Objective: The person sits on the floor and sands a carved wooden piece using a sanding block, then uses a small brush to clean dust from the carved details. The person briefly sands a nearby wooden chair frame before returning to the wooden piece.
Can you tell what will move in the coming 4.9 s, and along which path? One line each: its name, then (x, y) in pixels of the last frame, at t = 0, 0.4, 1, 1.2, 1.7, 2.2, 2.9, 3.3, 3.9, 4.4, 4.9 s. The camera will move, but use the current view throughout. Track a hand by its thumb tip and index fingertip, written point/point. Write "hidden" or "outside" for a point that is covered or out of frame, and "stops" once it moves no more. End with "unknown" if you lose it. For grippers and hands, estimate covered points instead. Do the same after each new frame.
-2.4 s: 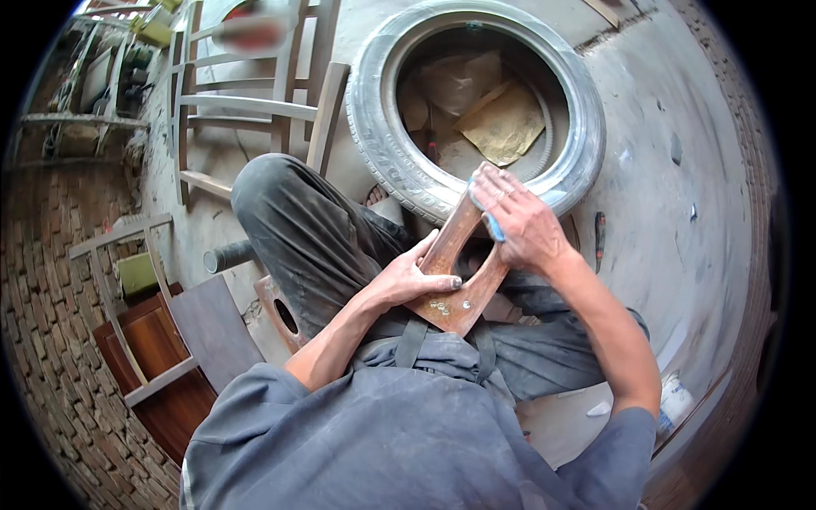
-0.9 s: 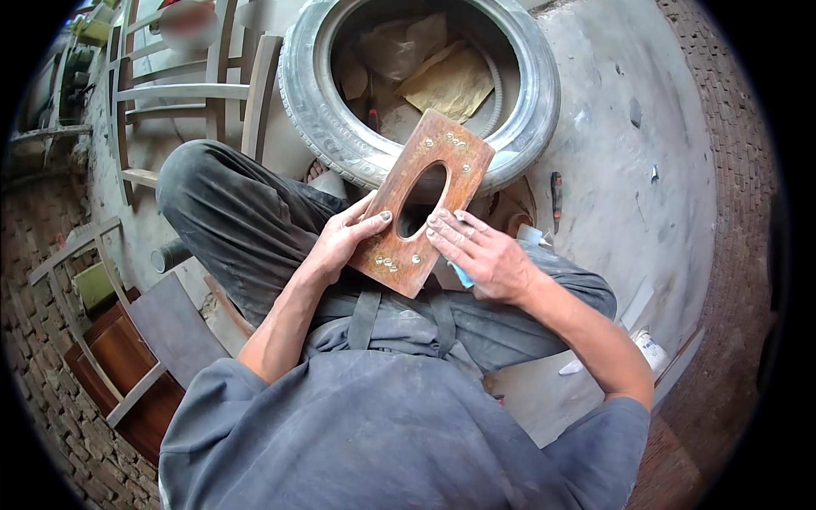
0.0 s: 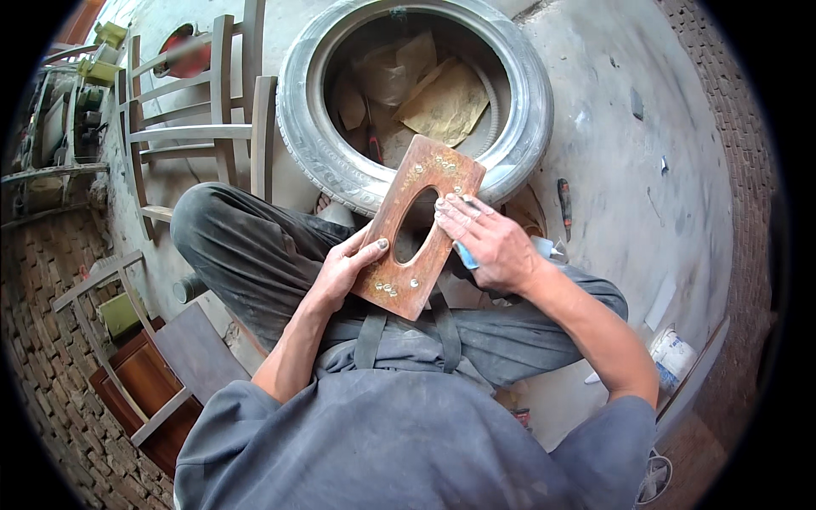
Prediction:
carved wooden tissue box: (417, 227) (417, 227) (412, 225) (412, 224) (410, 220) (413, 253) (407, 261) (405, 258) (406, 263) (428, 264) (398, 230)
blue folded sanding pad: (465, 250) (489, 207) (483, 249) (477, 266) (459, 282) (416, 350) (453, 258) (464, 250) (474, 213) (421, 357) (476, 238)
left hand: (384, 243)/(383, 222) (383, 241)/(386, 225) (378, 240)/(383, 229) (377, 237)/(382, 226) (372, 233)/(383, 226) (352, 256)/(387, 267) (352, 252)/(382, 263) (350, 250)/(384, 263) (358, 251)/(390, 264) (365, 257)/(396, 269) (351, 251)/(367, 244)
right hand: (474, 249)/(444, 211) (495, 208)/(470, 172) (486, 252)/(461, 216) (480, 260)/(457, 227) (457, 271)/(450, 232) (416, 330)/(396, 286) (450, 247)/(443, 202) (456, 241)/(448, 203) (469, 223)/(468, 183) (428, 332)/(392, 307) (480, 275)/(477, 234)

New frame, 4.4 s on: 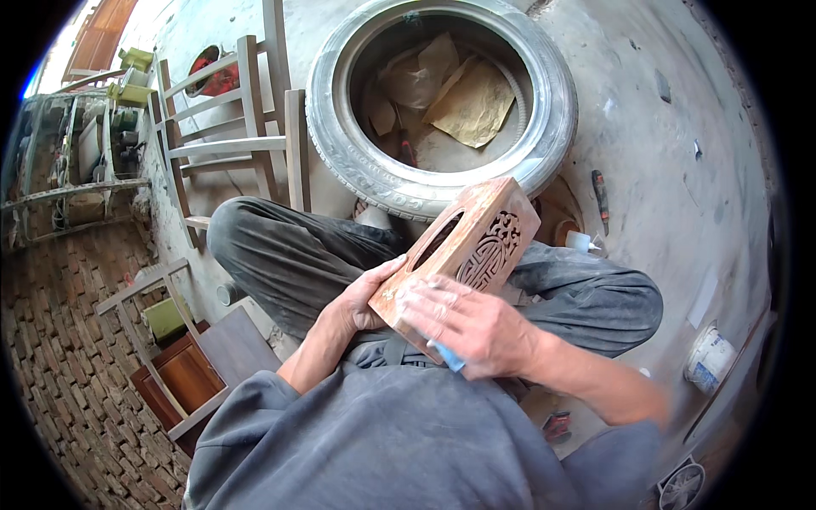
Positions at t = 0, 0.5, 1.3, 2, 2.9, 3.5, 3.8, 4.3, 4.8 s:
carved wooden tissue box: (459, 261) (425, 228) (421, 212) (398, 186) (410, 175) (402, 171) (425, 170) (447, 170) (358, 45)
blue folded sanding pad: (445, 352) (496, 230) (719, 238) (491, 286) (503, 276) (503, 276) hidden hidden hidden
yellow-handled metal scraper: hidden hidden hidden (535, 308) (536, 298) (514, 306) (544, 296) (619, 267) (724, 209)
pale gray sandpaper sheet: hidden hidden hidden hidden (501, 305) (501, 305) (529, 290) (601, 245) (701, 160)
left hand: (397, 257)/(428, 267) (382, 251)/(399, 244) (412, 237)/(404, 230) (371, 210)/(378, 212) (398, 190)/(400, 192) (390, 187)/(386, 186) (411, 185)/(404, 187) (446, 179)/(428, 168) (336, 64)/(324, 61)
right hand: (455, 328)/(416, 302) (503, 268)/(498, 227) (722, 237)/(718, 232) (505, 281)/(511, 284) (529, 298)/(531, 299) (508, 306)/(519, 305) (504, 294)/(513, 290) (561, 301)/(567, 295) (711, 203)/(711, 189)

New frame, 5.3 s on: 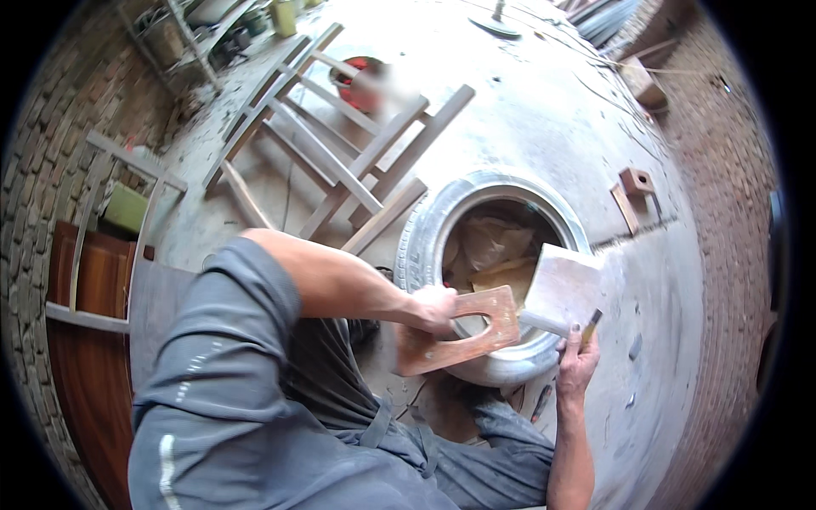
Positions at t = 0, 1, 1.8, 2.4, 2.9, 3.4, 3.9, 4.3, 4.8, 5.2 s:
carved wooden tissue box: (462, 329) (493, 304) (492, 285) stops
yellow-handled metal scraper: (589, 330) (534, 239) (421, 226) (403, 195) (373, 192) (377, 191) (378, 191) (375, 190) stops
pale gray sandpaper sheet: (562, 289) (502, 205) (377, 204) (360, 206) (347, 208) (346, 196) stops
left hand: (447, 327)/(443, 308) (490, 296)/(491, 289) (361, 221)/(358, 197) (346, 231)/(349, 210) (351, 223)/(339, 210) (378, 215)/(355, 186) stops
right hand: (575, 326)/(568, 328) (523, 243)/(516, 244) (424, 235)/(419, 230) (421, 208)/(406, 189) (396, 204)/(367, 198) (400, 198)/(373, 202) (400, 195)/(373, 202) (396, 192)/(370, 200) (393, 186)/(369, 196) (394, 189)/(368, 191)

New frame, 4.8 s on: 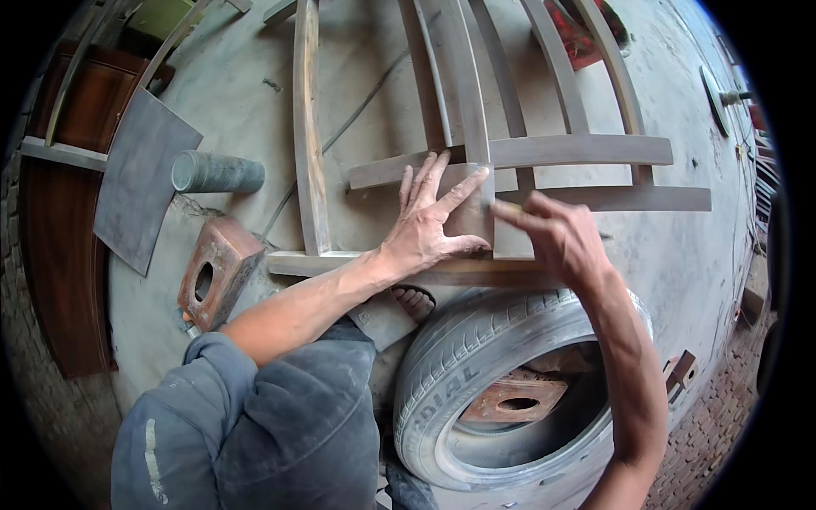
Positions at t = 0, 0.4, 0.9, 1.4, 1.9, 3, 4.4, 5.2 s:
yellow-handled metal scraper: (513, 209) (513, 217) (511, 208) (512, 213) (511, 209) (516, 203) (562, 262) (484, 217)
right hand: (535, 230)/(493, 215) (532, 236)/(497, 208) (535, 225)/(496, 207) (537, 236)/(496, 220) (531, 229)/(497, 210) (532, 237)/(507, 193) (551, 236)/(534, 200) (490, 226)/(490, 221)

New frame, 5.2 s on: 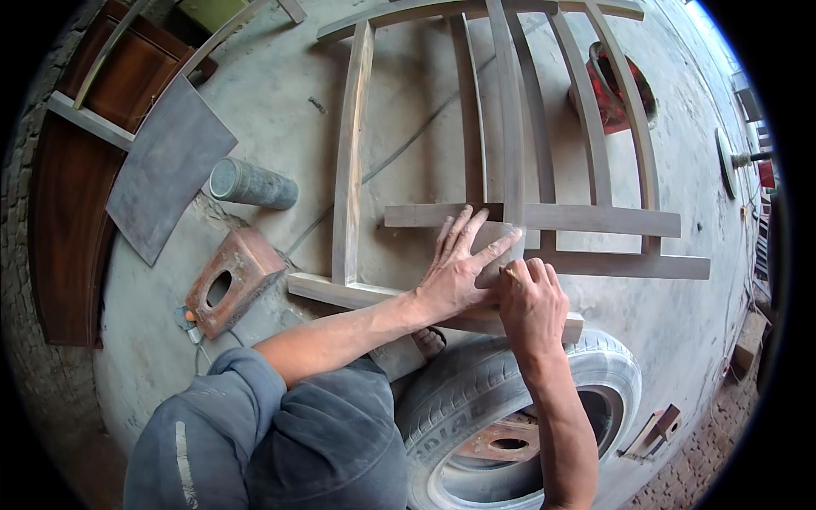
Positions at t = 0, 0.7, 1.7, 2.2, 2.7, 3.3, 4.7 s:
yellow-handled metal scraper: (509, 272) (516, 277) (523, 279) (511, 292) (511, 294) (518, 277) (498, 302)

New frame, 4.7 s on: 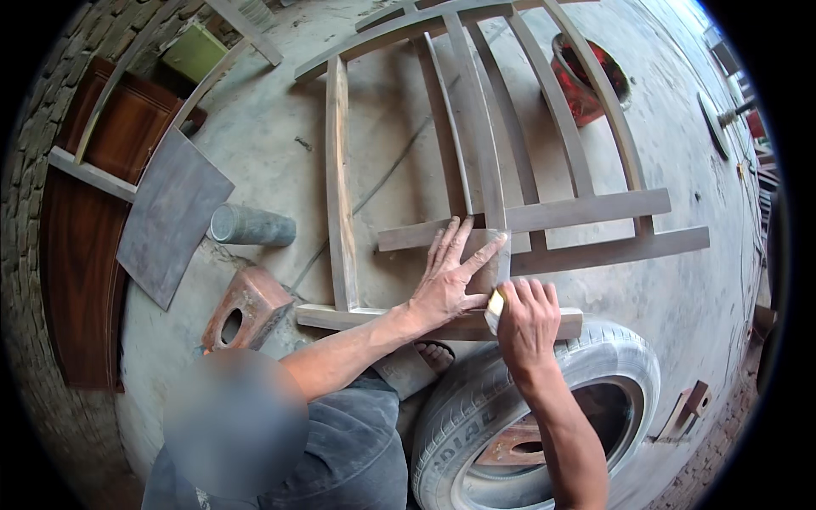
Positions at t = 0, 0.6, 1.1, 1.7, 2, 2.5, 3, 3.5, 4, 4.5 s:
carved wooden tissue box: (516, 446) (516, 446) (516, 446) (516, 446) (516, 446) (530, 415) outside outside outside outside
yellow-handled metal scraper: (495, 307) (497, 311) (498, 266) outside outside outside outside outside outside outside
left hand: (493, 302)/(502, 238) (491, 292)/(503, 239) (490, 302)/(498, 238) (513, 274)/(535, 226) (533, 454)/(576, 399) (497, 425)/(520, 414) (506, 501)/(527, 505) outside (381, 509)/(398, 487) outside/(410, 502)
right hand: (502, 293)/(505, 288) (502, 296)/(505, 292) (502, 266)/(507, 260) (441, 506)/(458, 499) outside outside outside outside outside outside

